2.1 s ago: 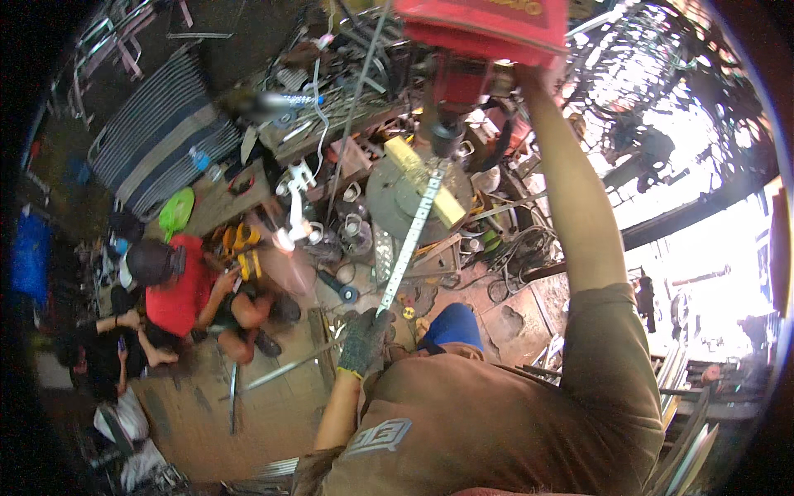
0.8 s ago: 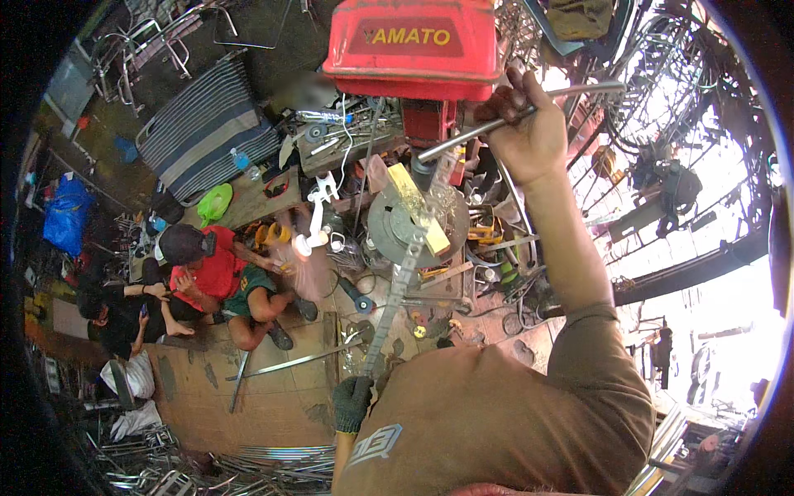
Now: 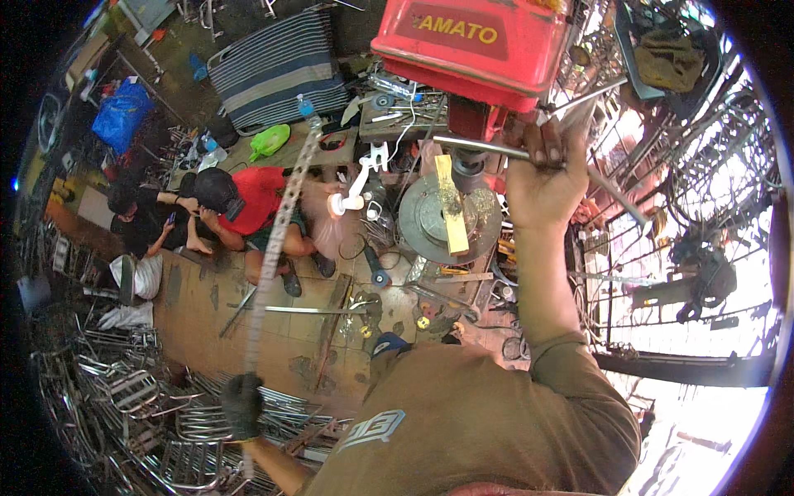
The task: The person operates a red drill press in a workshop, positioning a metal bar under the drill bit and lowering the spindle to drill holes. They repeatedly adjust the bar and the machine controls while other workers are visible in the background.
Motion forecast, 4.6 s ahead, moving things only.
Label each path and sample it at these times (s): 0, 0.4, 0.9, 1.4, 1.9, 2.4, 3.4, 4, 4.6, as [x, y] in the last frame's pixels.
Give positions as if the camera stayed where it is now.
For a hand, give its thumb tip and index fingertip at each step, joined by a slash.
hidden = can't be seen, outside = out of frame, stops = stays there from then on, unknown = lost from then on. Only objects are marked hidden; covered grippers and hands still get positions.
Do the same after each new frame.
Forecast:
long perforated metal bar: [266, 279] [363, 248] [366, 256] [355, 261] [342, 270] [330, 274] [330, 261] [384, 278] [352, 298]
short steel tube: [509, 150] [496, 173] [453, 209] [413, 218] [359, 240] [321, 258] [517, 293] [604, 214] [687, 103]
three-spoke drill press feed handle: [558, 134] [558, 134] [558, 134] [558, 134] [558, 134] [558, 134] [558, 134] [526, 125] [569, 133]
left hand: [257, 386]/[252, 380] [363, 371]/[368, 372] [371, 378]/[374, 379] [361, 382]/[363, 383] [341, 382]/[336, 377] [302, 372]/[308, 375] [307, 337]/[308, 348] [353, 350]/[353, 352] [304, 357]/[305, 368]
right hand: [585, 127]/[566, 141] [551, 146]/[561, 134] [515, 170]/[494, 188] [443, 199]/[428, 221] [383, 241]/[381, 249] [342, 251]/[342, 264] [520, 308]/[521, 310] [662, 89]/[659, 100] [685, 80]/[697, 82]

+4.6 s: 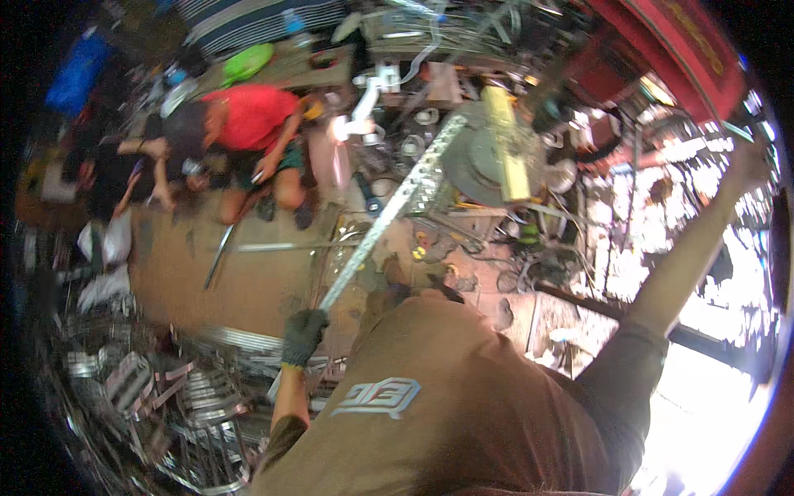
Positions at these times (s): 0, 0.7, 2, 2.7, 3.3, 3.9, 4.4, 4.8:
long perforated metal bar: [370, 239] [385, 218] [411, 194] [414, 198] [429, 199] [422, 189] [415, 191] [416, 186]
short steel tube: [741, 131] [739, 136] [739, 165] [708, 246] hidden hidden hidden hidden
three-spoke drill press feed handle: [648, 112] [641, 115] [645, 110] [648, 116] [637, 106] [620, 104] stops
left hand: [321, 315]/[321, 325] [313, 278]/[309, 289] [387, 207]/[382, 213] [401, 227]/[389, 219] [409, 235]/[390, 232] [393, 234]/[372, 225] [387, 234]/[370, 225] [382, 232]/[367, 222]

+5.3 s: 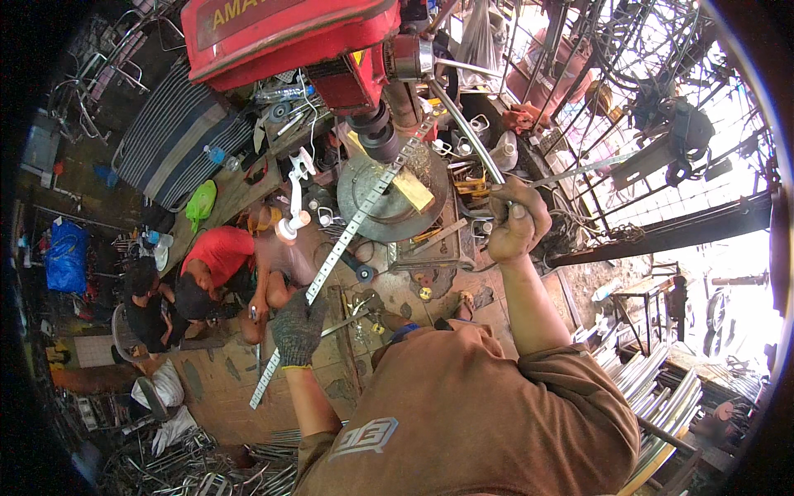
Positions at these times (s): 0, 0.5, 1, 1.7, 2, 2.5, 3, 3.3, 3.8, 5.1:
long perforated metal bar: [336, 252] [334, 253] [327, 271] [329, 267] [337, 251] [331, 245] stops
three-spoke drill press feed handle: [429, 67] [431, 65] [445, 63] [442, 56] [430, 60] stops
left hand: [321, 302]/[310, 298] [321, 302]/[308, 295] [327, 300]/[310, 301] [325, 286]/[313, 294] [324, 283]/[314, 291] [310, 285]/[299, 291] stops
right hand: [516, 207]/[494, 192] [517, 206]/[493, 192] [534, 199]/[520, 177] [531, 195]/[512, 181] [535, 197]/[509, 184] [516, 206]/[495, 190] [511, 209]/[493, 192] stops

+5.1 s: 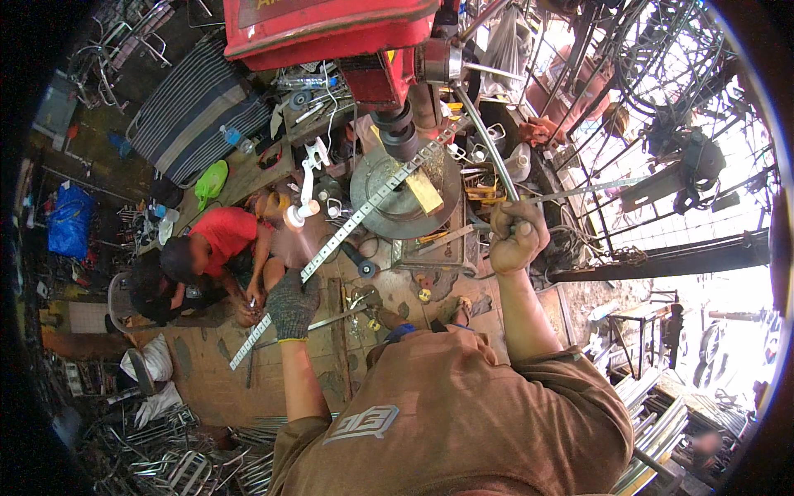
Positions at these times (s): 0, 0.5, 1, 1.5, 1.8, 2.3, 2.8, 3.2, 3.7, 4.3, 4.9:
three-spoke drill press feed handle: [458, 71] [459, 72] [459, 73] [460, 72] [460, 71] [459, 72] [461, 71] [482, 67] [464, 70] stops

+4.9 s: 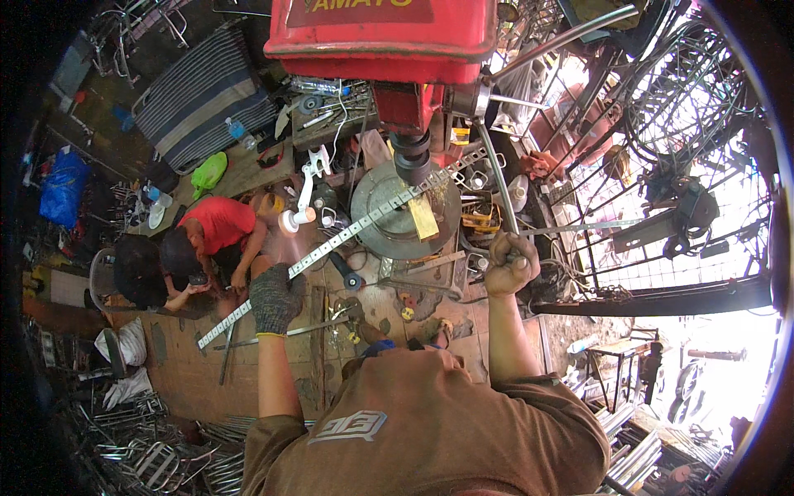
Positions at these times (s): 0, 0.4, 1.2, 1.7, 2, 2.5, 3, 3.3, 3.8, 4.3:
left hand: [300, 276]/[291, 278] [300, 276]/[290, 277] [301, 273]/[291, 271] [301, 271]/[291, 272] [301, 268]/[288, 270] [296, 265]/[285, 263] [299, 267]/[287, 267] [301, 269]/[289, 268] [316, 272]/[305, 275] [305, 264]/[294, 273]
right hand: [519, 262]/[513, 234] [520, 265]/[512, 235] [522, 257]/[505, 232] [527, 252]/[517, 219] [525, 254]/[520, 218] [521, 254]/[516, 220] [520, 253]/[513, 219] [518, 252]/[511, 219] [518, 246]/[510, 215] [584, 214]/[578, 180]

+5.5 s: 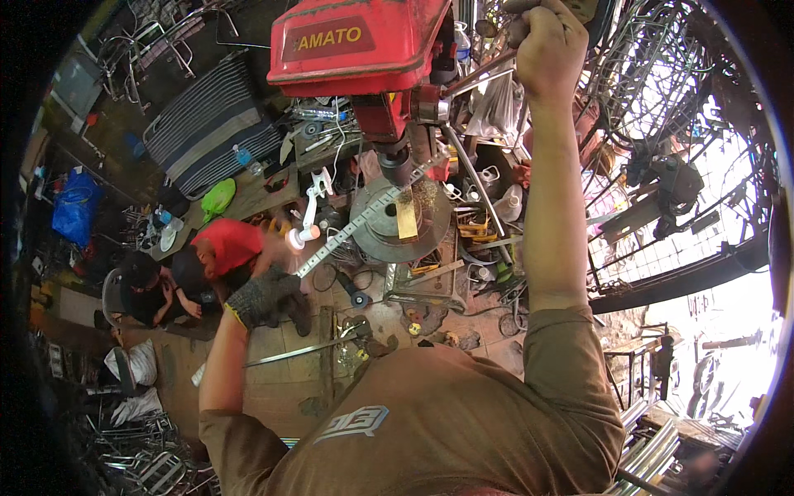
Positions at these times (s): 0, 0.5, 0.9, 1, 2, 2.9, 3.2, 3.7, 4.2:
long perforated metal bar: [321, 252] [309, 229] [343, 242] [343, 249] [338, 262] [348, 223] [345, 219] [304, 218] [290, 216]
left hand: [297, 288]/[297, 296] [277, 255]/[272, 258] [310, 286]/[305, 291] [315, 288]/[310, 292] [325, 284]/[313, 284] [312, 253]/[305, 249] [321, 262]/[314, 259] [281, 250]/[272, 243] [268, 234]/[261, 222]
right hand: [538, 14]/[513, 14] [540, 13]/[513, 15] [541, 12]/[514, 12] [539, 11]/[514, 10] [542, 10]/[520, 6] [522, 3]/[512, 4] [523, 3]/[515, 2] outside outside

